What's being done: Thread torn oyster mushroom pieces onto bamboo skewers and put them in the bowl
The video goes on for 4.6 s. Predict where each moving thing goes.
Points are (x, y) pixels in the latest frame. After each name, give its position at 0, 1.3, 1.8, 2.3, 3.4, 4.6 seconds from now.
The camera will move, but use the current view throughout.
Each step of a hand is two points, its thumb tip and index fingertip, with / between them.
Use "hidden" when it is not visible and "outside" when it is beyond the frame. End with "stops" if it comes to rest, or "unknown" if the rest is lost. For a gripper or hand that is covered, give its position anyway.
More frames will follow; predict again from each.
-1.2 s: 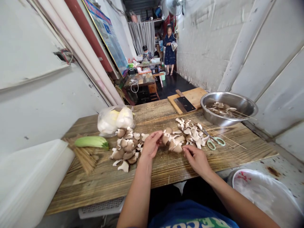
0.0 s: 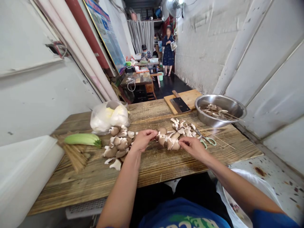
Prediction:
skewer loaded with mushroom pieces: (169, 140) (218, 111) hidden hidden hidden hidden
bare bamboo skewer: (223, 141) (223, 141) (212, 129) (209, 125) (156, 133) (157, 135)
torn oyster mushroom piece: (139, 135) (139, 135) (139, 135) (139, 135) (143, 130) (143, 129)
left hand: (159, 132)/(158, 134) (153, 136)/(154, 133) (153, 136)/(154, 133) (153, 137)/(154, 137) (146, 129)/(144, 128) (143, 129)/(141, 125)
right hand: (180, 142)/(179, 147) (239, 110)/(238, 113) (220, 132)/(219, 134) (221, 135)/(223, 137) (168, 143)/(162, 137) (167, 143)/(162, 139)

